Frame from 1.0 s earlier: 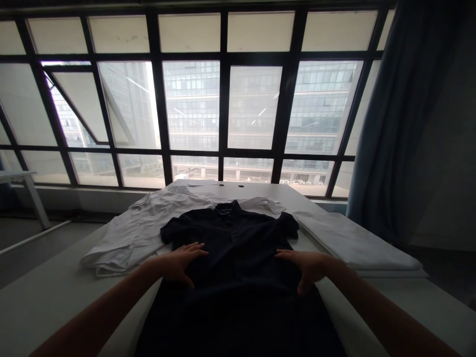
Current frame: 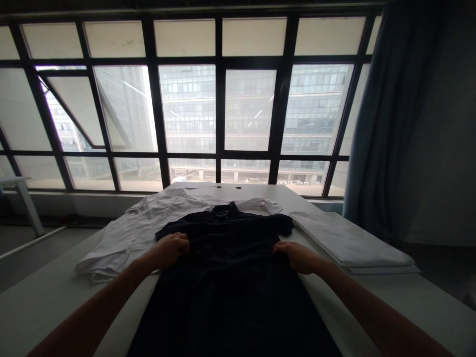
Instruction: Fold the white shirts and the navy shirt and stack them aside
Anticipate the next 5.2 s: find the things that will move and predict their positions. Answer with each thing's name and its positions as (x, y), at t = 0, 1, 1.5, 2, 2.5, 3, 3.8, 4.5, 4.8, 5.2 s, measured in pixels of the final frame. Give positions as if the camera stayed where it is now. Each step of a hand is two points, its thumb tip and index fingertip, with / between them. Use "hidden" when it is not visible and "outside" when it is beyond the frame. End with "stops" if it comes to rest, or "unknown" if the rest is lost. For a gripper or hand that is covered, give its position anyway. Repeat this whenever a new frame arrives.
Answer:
navy short-sleeved shirt: (232, 263) (232, 235) (232, 233) (234, 270) (235, 273) (235, 273) (235, 277) (230, 271) stops
left hand: (178, 256)/(185, 257) (179, 232)/(179, 235) unknown

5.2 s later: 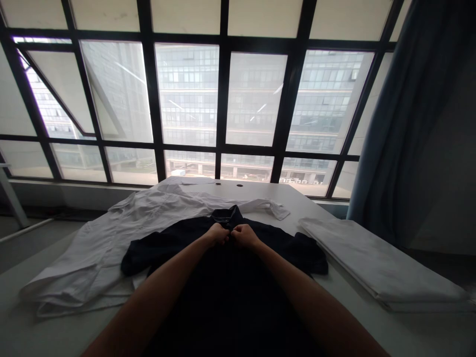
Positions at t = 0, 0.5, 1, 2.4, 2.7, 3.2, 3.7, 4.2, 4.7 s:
left hand: (231, 233)/(227, 239) (229, 239)/(228, 244) (231, 236)/(230, 240) (234, 232)/(232, 237) (231, 233)/(231, 235) (229, 243)/(228, 233) (218, 222)/(220, 212) (220, 217)/(219, 221) (228, 223)/(221, 229)
right hand: (233, 233)/(231, 235) (234, 238)/(233, 238) (233, 238)/(232, 237) (234, 233)/(233, 238) (234, 233)/(233, 239) (236, 241)/(237, 235) (234, 218)/(231, 212) (241, 222)/(245, 227) (251, 216)/(247, 213)

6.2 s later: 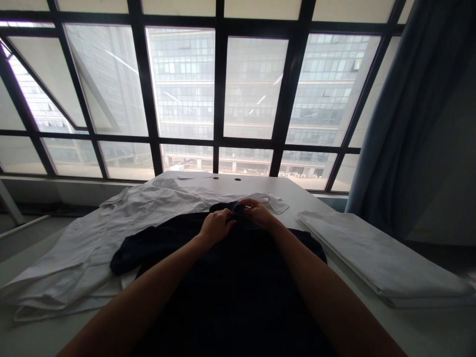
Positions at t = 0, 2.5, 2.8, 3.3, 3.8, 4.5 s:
navy short-sleeved shirt: (229, 288) (231, 291) (233, 306) (233, 309) (231, 301) (232, 287)
left hand: (235, 221)/(233, 217) (141, 219)/(134, 225) (182, 221)/(183, 215) (226, 250)/(224, 240) (210, 249)/(209, 228) (202, 220)/(197, 214)
right hand: (241, 211)/(238, 205) (314, 235)/(308, 230) (283, 233)/(280, 219) (239, 267)/(236, 239) (239, 292)/(236, 252) (247, 228)/(250, 223)

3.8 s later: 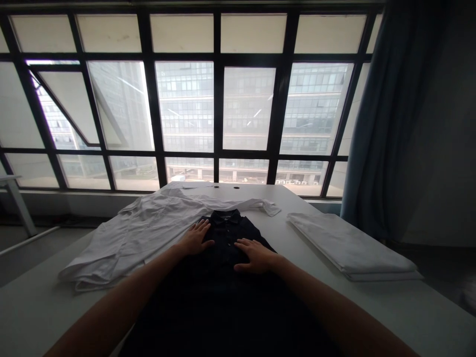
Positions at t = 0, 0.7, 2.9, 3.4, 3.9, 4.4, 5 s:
navy short-sleeved shirt: (231, 281) (232, 276) (239, 272) (248, 273) (256, 271) (240, 269) (239, 272)
left hand: (214, 243)/(212, 227) (206, 222)/(202, 218) (186, 271)/(176, 264) (202, 280)/(191, 284) (247, 294)/(235, 307) (228, 293)/(232, 267) outside/(245, 321)
right hand: (236, 270)/(234, 244) (243, 226)/(246, 223) (285, 258)/(288, 257) unknown

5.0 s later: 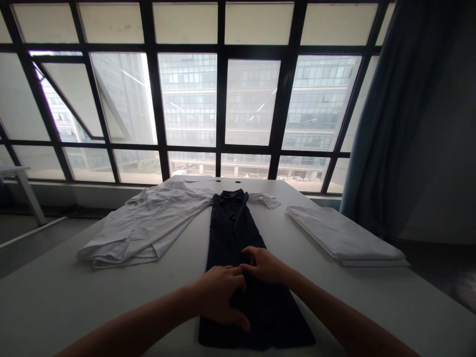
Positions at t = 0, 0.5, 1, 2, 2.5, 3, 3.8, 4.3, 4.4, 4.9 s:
navy short-sleeved shirt: (239, 255) (240, 254) (239, 254) (235, 244) (236, 238) (235, 236) (237, 233) (236, 234) (236, 235) (236, 239)
left hand: (246, 325)/(244, 294) (241, 314)/(246, 316) (230, 281)/(236, 257) (229, 227)/(228, 218) (227, 209)/(227, 206) (232, 203)/(233, 202) (249, 234)/(248, 222) (249, 235)/(247, 222) (250, 236)/(247, 224) (207, 237)/(219, 228)
right hand: (241, 268)/(240, 254) (253, 260)/(246, 249) (252, 268)/(244, 258) (229, 287)/(224, 256) (230, 284)/(221, 267) (254, 217)/(244, 210) (248, 205)/(247, 200) (245, 202)/(245, 203) (244, 202)/(246, 200) (257, 224)/(252, 216)

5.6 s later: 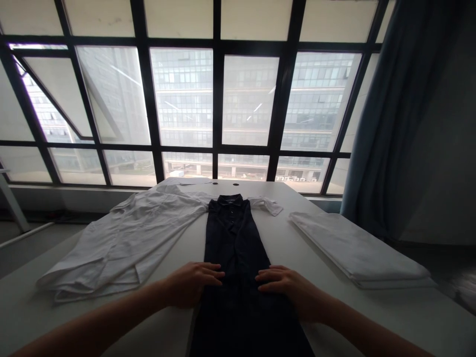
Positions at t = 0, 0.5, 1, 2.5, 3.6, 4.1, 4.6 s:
navy short-sleeved shirt: (238, 264) (243, 278) (236, 264) (235, 264) (239, 260) (298, 239) (329, 241)
left hand: (204, 291)/(226, 291) (201, 272)/(208, 272) (218, 231)/(209, 236) (221, 239)/(217, 227) (201, 250)/(203, 243) stops

